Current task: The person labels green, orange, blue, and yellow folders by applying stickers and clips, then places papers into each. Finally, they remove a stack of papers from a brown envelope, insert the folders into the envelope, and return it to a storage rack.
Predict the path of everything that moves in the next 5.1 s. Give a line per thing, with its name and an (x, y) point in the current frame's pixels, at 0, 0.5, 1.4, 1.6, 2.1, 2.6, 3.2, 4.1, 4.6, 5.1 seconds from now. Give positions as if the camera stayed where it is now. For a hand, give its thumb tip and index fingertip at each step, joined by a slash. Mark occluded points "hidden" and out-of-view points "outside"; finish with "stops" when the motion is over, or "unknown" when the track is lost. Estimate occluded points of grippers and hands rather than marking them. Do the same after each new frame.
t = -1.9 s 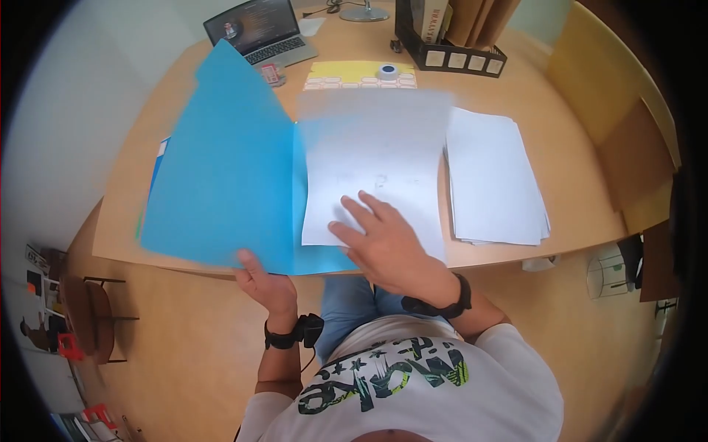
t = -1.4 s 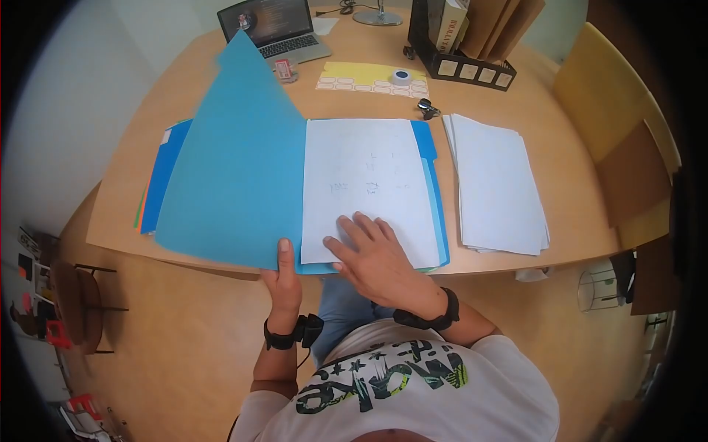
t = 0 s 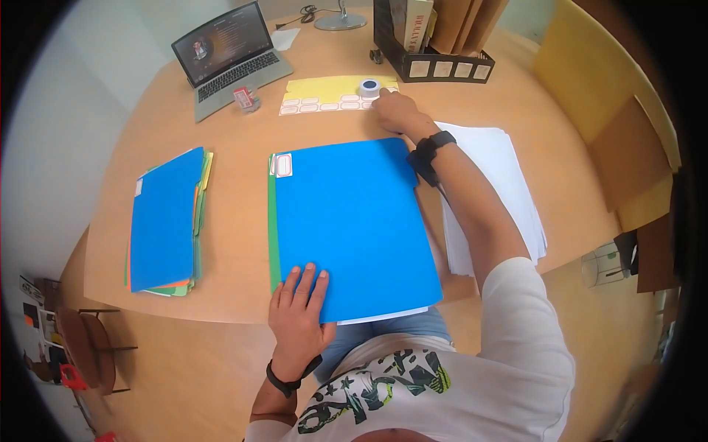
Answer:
blue file folder: (352, 227) (350, 224) (272, 227) (270, 225) (267, 227) (312, 214) (286, 210) (343, 226) (351, 245) (358, 244)
white paper with handwriting: (387, 316) (387, 316) (354, 234) (355, 235) (352, 235) (374, 226) (352, 228) (363, 300) (369, 348) (369, 348)
black binder clip: (401, 126) (401, 126) (347, 119) (320, 130) (309, 142) (402, 121) (407, 124) stops
left hand: (325, 309)/(324, 274) (322, 309)/(323, 272) (277, 314)/(252, 291) (276, 317)/(251, 292) (278, 318)/(253, 291) (303, 300)/(278, 277) (285, 302)/(273, 280) (313, 314)/(318, 277) (323, 326)/(329, 293) (319, 325)/(326, 292)
right hand: (385, 114)/(376, 110) (385, 115)/(377, 107) (357, 115)/(354, 115) (330, 124)/(330, 126) (320, 132)/(319, 132) (417, 124)/(407, 117) (376, 106)/(361, 100) (363, 77)/(355, 74) (303, 180)/(283, 173) (326, 172)/(324, 161)

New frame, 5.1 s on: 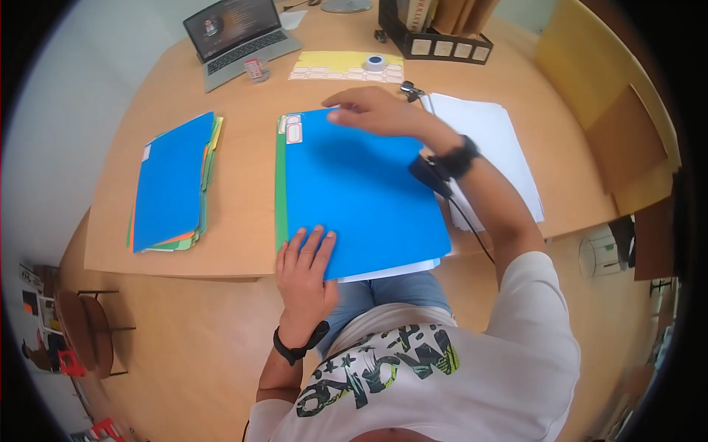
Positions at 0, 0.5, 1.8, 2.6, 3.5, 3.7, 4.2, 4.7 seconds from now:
blue file folder: (363, 190) (307, 215) (394, 214) (374, 241) (366, 230) (325, 214) (171, 180) (174, 182)
white paper with handwriting: (393, 271) (382, 224) hidden (370, 331) hidden hidden hidden hidden
left hand: (323, 272)/(331, 235) (293, 285)/(288, 264) (316, 301)/(313, 281) (315, 305)/(315, 285) (318, 317)/(293, 278) (273, 303)/(246, 276) (131, 228)/(128, 216) (134, 229)/(114, 224)
right hand: (335, 120)/(333, 115) (460, 289)/(432, 291) (439, 284)/(428, 277) (447, 272)/(428, 263) (440, 292)/(426, 273) (431, 291)/(413, 264) (435, 248)/(432, 228) (412, 260)/(408, 235)

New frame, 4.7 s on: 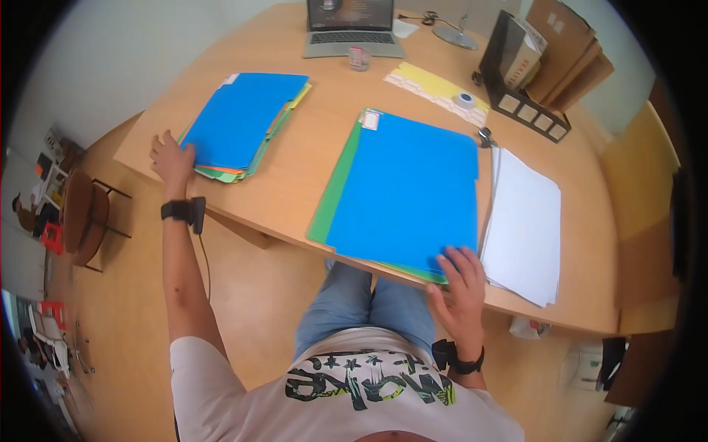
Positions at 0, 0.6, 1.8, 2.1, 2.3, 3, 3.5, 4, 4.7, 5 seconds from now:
blue file folder: (243, 119) (249, 94) stops
blue file folder: (407, 193) (427, 199) (415, 187) (358, 161) (338, 152) (331, 149) (330, 151) (336, 147) (331, 143) (333, 149)
white paper sheet: (523, 224) (532, 228) (523, 226) (538, 196) (454, 182) (417, 197) stops
left hand: (185, 143)/(168, 129) (390, 272)/(398, 239) (376, 229)/(378, 212) (309, 208)/(323, 194) (298, 205)/(319, 194) (323, 206)/(328, 194) (322, 204)/(327, 196) (329, 212)/(331, 200) (327, 221)/(329, 204) (327, 224)/(327, 207)
right hand: (434, 285)/(442, 261) (483, 286)/(500, 268) (533, 275)/(535, 262) (500, 270)/(516, 234) (414, 249)/(411, 216) (466, 241)/(486, 211) (481, 272)/(498, 236) (461, 169)/(459, 150) (454, 119)/(450, 112) (493, 140)/(487, 123)

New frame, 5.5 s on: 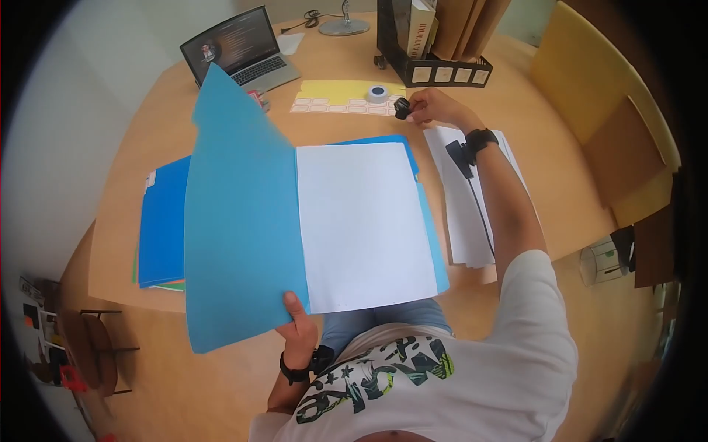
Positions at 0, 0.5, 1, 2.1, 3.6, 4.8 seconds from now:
blue file folder: (265, 221) (261, 220) (256, 218) (262, 217) (361, 223) (377, 225)
white paper sheet: (365, 224) (364, 223) (357, 220) (359, 222) (389, 297) (394, 296)
black binder clip: (403, 108) (320, 132) (310, 131) hidden (411, 125) (411, 125)
left hand: (290, 295)/(278, 273) (288, 299)/(270, 278) (287, 295)/(271, 274) (284, 289)/(271, 270) (340, 294)/(340, 263) (344, 293)/(339, 265)
right hand: (409, 123)/(409, 115) (329, 127)/(324, 127) (326, 127)/(320, 125) (364, 116)/(352, 110) (325, 171)/(302, 164) (427, 300)/(439, 255)

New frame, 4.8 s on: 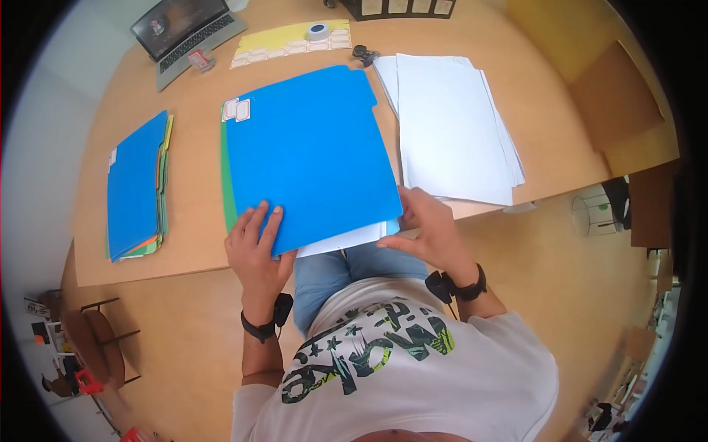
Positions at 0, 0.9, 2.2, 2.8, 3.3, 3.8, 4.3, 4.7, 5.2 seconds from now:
blue file folder: (315, 160) (309, 181) (264, 134) (259, 177) (262, 176) (132, 189) (133, 197) (106, 203) (106, 203)
white paper sheet: (343, 240) (337, 276) hidden (293, 275) hidden hidden hidden hidden hidden
left hand: (290, 240)/(279, 209) (294, 263)/(289, 243) (255, 247)/(244, 226) (306, 273)/(290, 251) (283, 269)/(281, 241) (121, 259)/(116, 248) (115, 248)/(115, 245) (193, 239)/(173, 221) (306, 244)/(294, 207)
right hand: (382, 243)/(392, 189) (403, 211)/(387, 174) (367, 198)/(369, 165) (359, 185)/(349, 169) (363, 186)/(353, 170) (362, 191)/(355, 163) (358, 196)/(353, 165) (361, 203)/(352, 172) (446, 198)/(461, 156)

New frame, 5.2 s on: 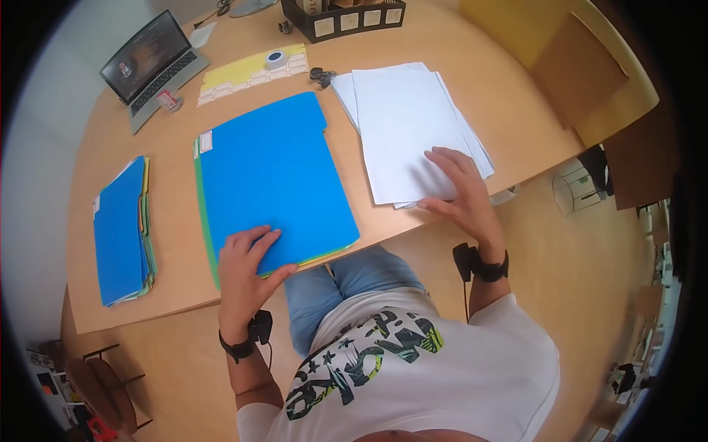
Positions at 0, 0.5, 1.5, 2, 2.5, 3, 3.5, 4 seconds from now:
blue file folder: (277, 182) (268, 182) (182, 209) (190, 202) (188, 210) (197, 209) stops
white paper sheet: (407, 133) (402, 137) (268, 187) (261, 190) (276, 183) stops
black binder clip: (321, 77) (321, 77) (321, 77) (321, 77) (327, 76) (271, 64) (226, 116) (228, 118)
left hand: (294, 268)/(277, 234) (269, 253)/(266, 236) (180, 285)/(179, 269) (217, 260)/(216, 250) (216, 264)/(211, 251) (220, 269)/(213, 254) stops
right hand: (422, 202)/(431, 160) (438, 182)/(434, 164) (311, 247)/(276, 238) (313, 244)/(283, 213) (343, 84)/(328, 65) (279, 68)/(279, 66) (225, 113)/(226, 114) (226, 114)/(226, 114)

